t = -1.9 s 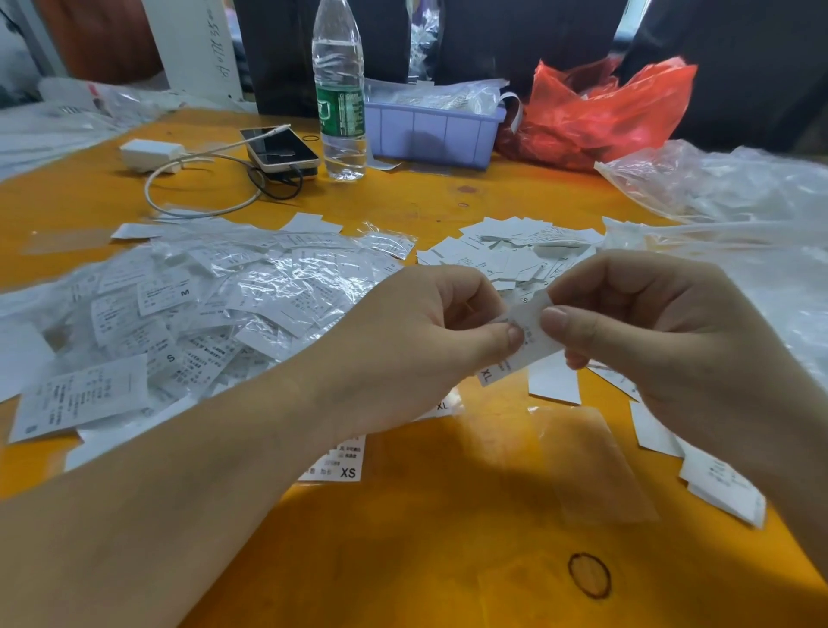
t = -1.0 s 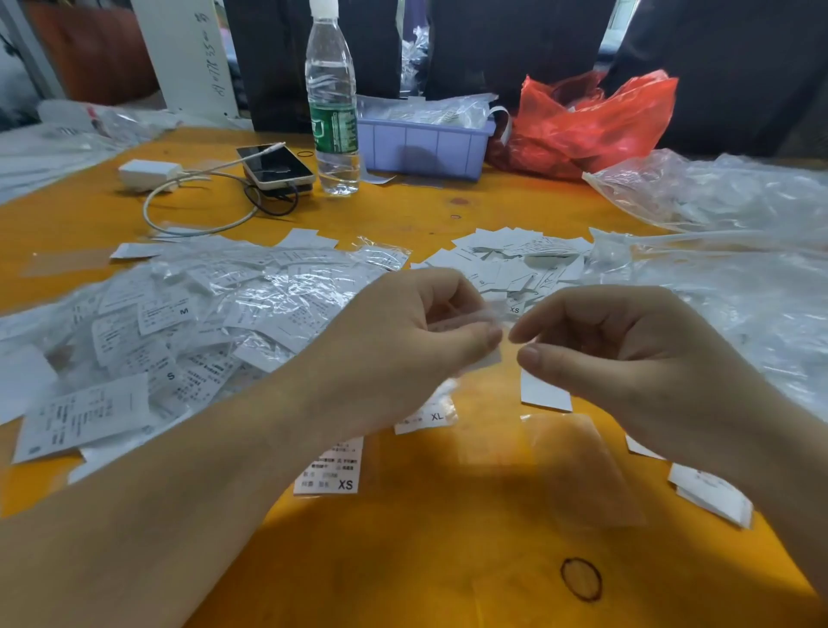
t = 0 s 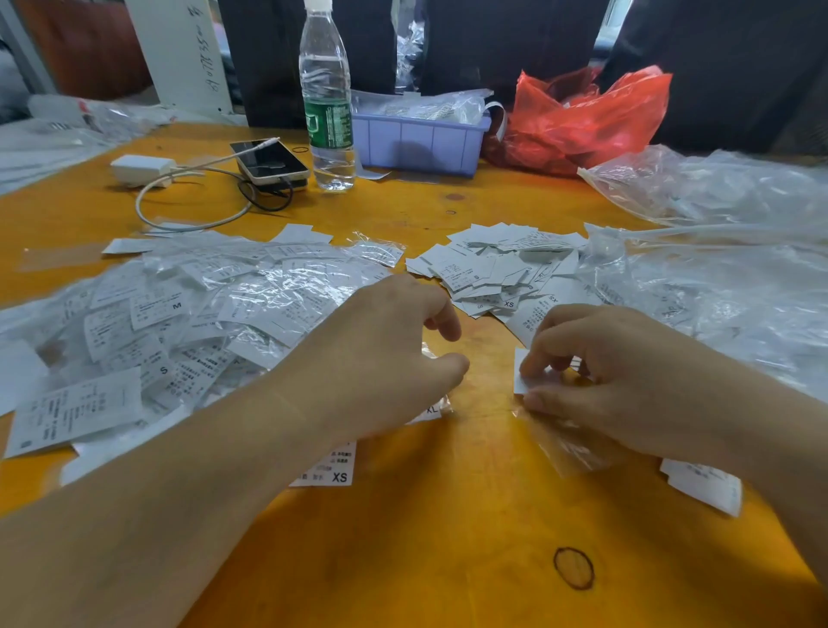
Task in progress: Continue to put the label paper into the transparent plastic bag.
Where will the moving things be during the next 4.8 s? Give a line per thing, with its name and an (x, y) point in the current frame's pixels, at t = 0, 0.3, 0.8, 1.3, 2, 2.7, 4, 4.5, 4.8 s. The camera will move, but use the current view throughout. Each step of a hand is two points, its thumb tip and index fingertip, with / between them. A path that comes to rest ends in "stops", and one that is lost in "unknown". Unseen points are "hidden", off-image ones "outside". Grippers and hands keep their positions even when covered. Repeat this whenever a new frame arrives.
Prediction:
white S label: (533, 372) (525, 358) (546, 344) (545, 329) (522, 390) (536, 407) (567, 278) (557, 277) (553, 279)
small transparent plastic bag: (569, 438) (554, 418) (565, 413) (537, 383) (489, 334) (487, 388) (505, 332) (506, 322) (501, 311)
left hand: (474, 355)/(466, 338) (481, 355)/(472, 343) (566, 473)/(577, 395) (506, 364)/(508, 370) (499, 298)/(496, 275) (507, 363)/(531, 312) (502, 319)/(508, 302) (524, 321)/(520, 292) (499, 310)/(511, 279)
right hand: (512, 391)/(519, 386) (524, 358)/(526, 374) (547, 298)/(548, 322) (551, 288)/(549, 314) (530, 356)/(531, 378) (531, 374)/(534, 395) (597, 267)/(590, 261) (572, 304)/(560, 283) (575, 309)/(556, 283)

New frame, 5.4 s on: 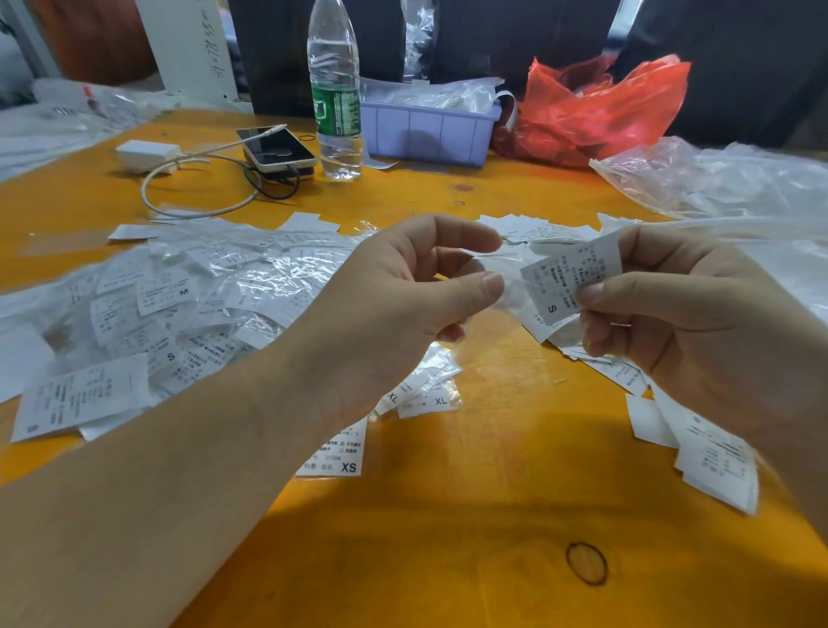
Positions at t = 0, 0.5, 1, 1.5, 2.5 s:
white S label: (572, 277) (577, 284) (559, 297) (548, 315) (507, 342)
small transparent plastic bag: (515, 300) (518, 319) (518, 366) (516, 372) (502, 348)
left hand: (511, 292)/(512, 253) (513, 323)/(523, 277) (539, 345)/(541, 311) (527, 329)/(531, 346) (521, 314)/(519, 330)
right hand: (583, 305)/(575, 288) (586, 302)/(580, 299) (569, 313)/(556, 306) (566, 336)/(535, 310) (552, 318)/(530, 319)

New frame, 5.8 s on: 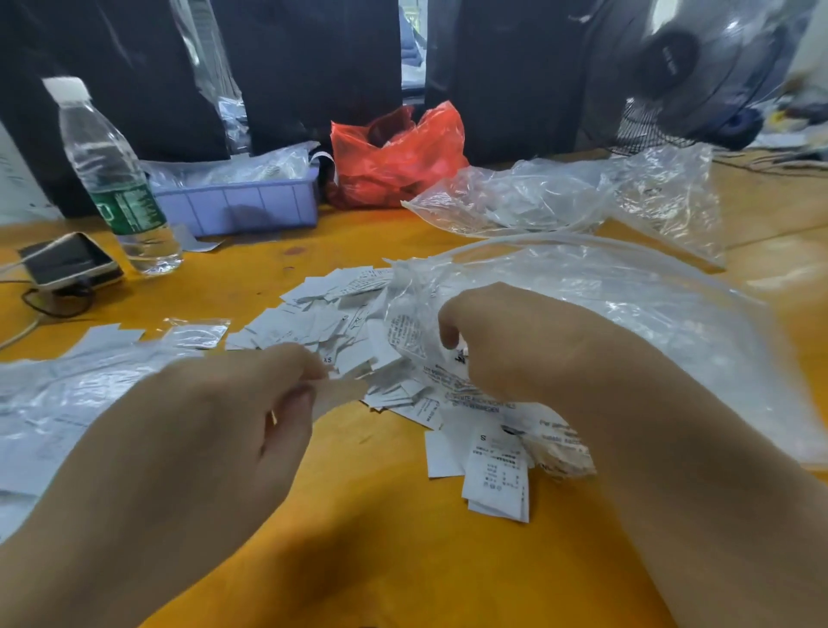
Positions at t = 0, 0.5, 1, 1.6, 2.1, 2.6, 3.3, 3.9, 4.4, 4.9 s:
white XS label: hidden (301, 427) (292, 430) (340, 456) (335, 449) (330, 441) (267, 391) (240, 410) (289, 358) (259, 392)
small transparent plastic bag: hidden hidden hidden hidden hidden (382, 325) (294, 402) (274, 406) (267, 404) (242, 392)
right hand: (490, 346)/(455, 340) (496, 354)/(455, 323) (520, 337)/(485, 317) (504, 364)/(497, 359) (493, 362)/(470, 360) (391, 331)/(331, 293) (328, 389)/(287, 323) (281, 359)/(254, 390) (320, 364)/(303, 346) (280, 361)/(272, 364)

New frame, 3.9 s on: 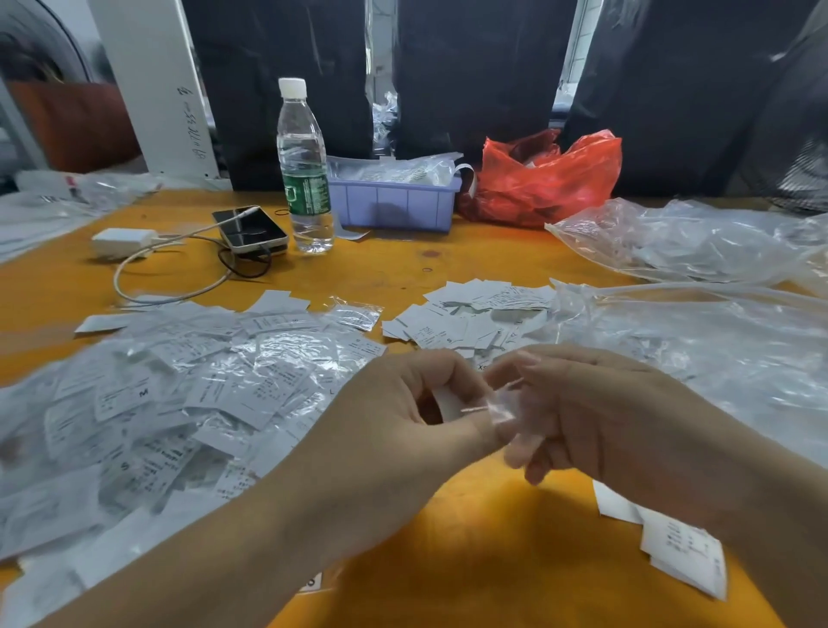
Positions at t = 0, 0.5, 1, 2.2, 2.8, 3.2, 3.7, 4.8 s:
white XS label: (468, 404) (522, 367) (510, 395) (558, 403) (555, 428) (552, 429) (533, 431) (530, 389)
small transparent plastic bag: (502, 409) (487, 404) (471, 388) (478, 392) (472, 393) (471, 391) (477, 395) (470, 384)
left hand: (524, 421)/(496, 423) (471, 403)/(489, 389) (480, 390)/(477, 393) (502, 414)/(494, 418) (509, 412)/(501, 435) (509, 407)/(508, 434) (496, 424)/(499, 442) (504, 406)/(500, 408)
right hand: (514, 367)/(475, 387) (562, 380)/(534, 358) (569, 374)/(504, 369) (532, 369)/(516, 299) (532, 382)/(502, 321) (528, 388)/(492, 339) (510, 405)/(485, 335) (519, 398)/(495, 391)

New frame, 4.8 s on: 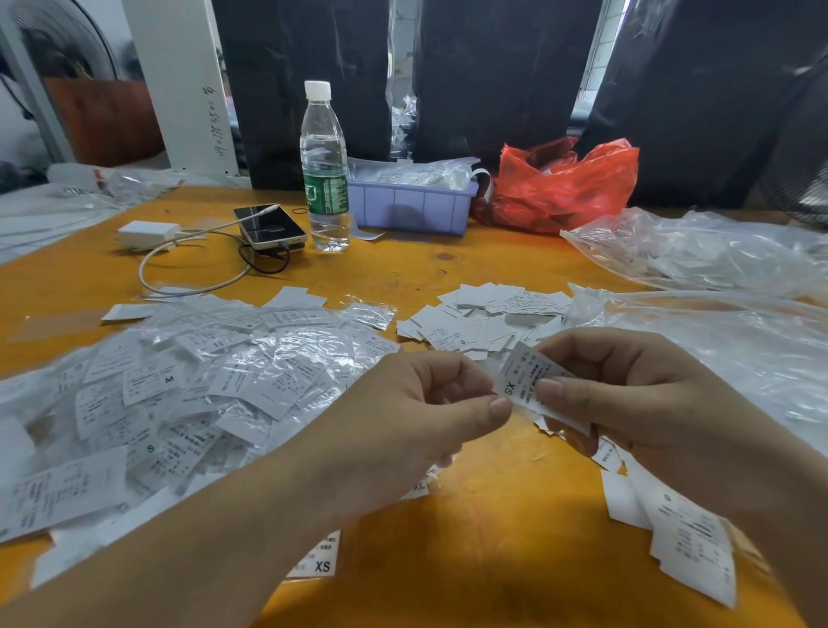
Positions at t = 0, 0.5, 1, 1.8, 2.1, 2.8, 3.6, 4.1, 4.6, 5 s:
white XS label: (546, 390) (541, 421) (557, 372) (546, 381) (543, 384) (549, 375) (549, 386) (543, 408) (521, 387) (499, 402)
small transparent plastic bag: (486, 383) (487, 379) (474, 366) (484, 368) (479, 373) (482, 375) (483, 375) (493, 379) (488, 378) (493, 402)
left hand: (520, 406)/(514, 408) (518, 395)/(505, 423) (496, 380)/(489, 400) (518, 397)/(509, 404) (516, 405)/(504, 407) (520, 409)/(503, 405) (521, 409)/(507, 407) (518, 404)/(510, 415) (508, 396)/(496, 409) (519, 411)/(510, 417)
right hand: (535, 398)/(511, 391) (534, 426)/(506, 421) (562, 388)/(527, 364) (546, 393)/(518, 383) (544, 397)/(514, 390) (553, 392)/(520, 378) (546, 399)/(515, 389) (537, 417)/(512, 411) (542, 412)/(522, 367) (530, 413)/(516, 385)

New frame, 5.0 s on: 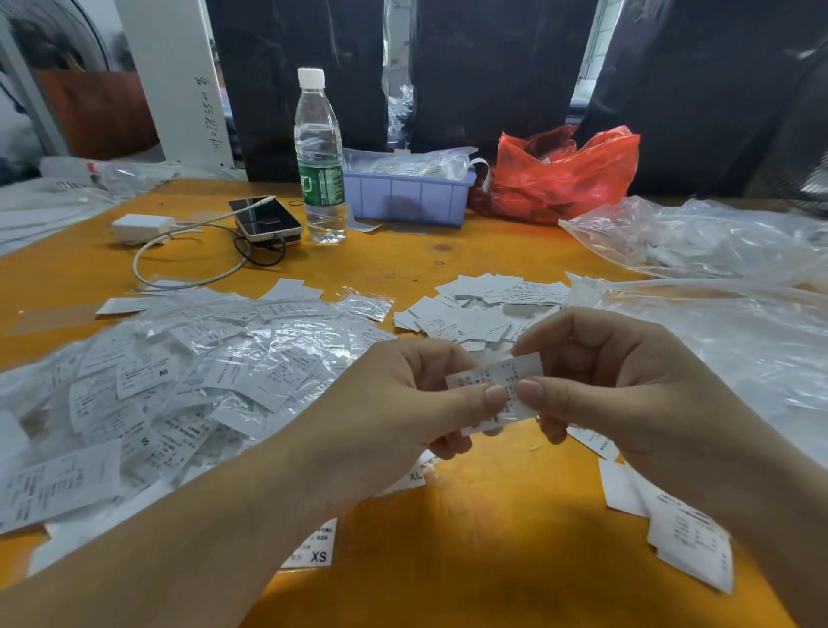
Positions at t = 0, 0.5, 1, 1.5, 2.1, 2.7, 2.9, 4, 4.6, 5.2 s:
white XS label: (495, 391) (468, 386) (462, 387) (456, 376) (453, 415) (430, 468) stops
small transparent plastic bag: (489, 391) (468, 386) (462, 387) (456, 376) (453, 415) (434, 458) stops
white paper label: hidden hidden hidden hidden hidden hidden hidden (518, 395) (513, 396) (503, 381)
left hand: (515, 400)/(506, 406) (516, 396)/(510, 399) (508, 387)/(496, 394) (502, 377)/(498, 382) (488, 390)/(487, 379) (417, 377)/(463, 372) (412, 373)/(461, 372) (411, 378)/(459, 392) (437, 385)/(476, 391) (449, 398)/(488, 406)
right hand: (526, 402)/(512, 374) (501, 389)/(507, 375) (506, 380)/(502, 363) (510, 390)/(499, 378) (536, 362)/(529, 361) (518, 382)/(532, 359) (522, 379)/(530, 386) (559, 397)/(516, 357) (525, 401)/(505, 373) (523, 388)/(489, 374)

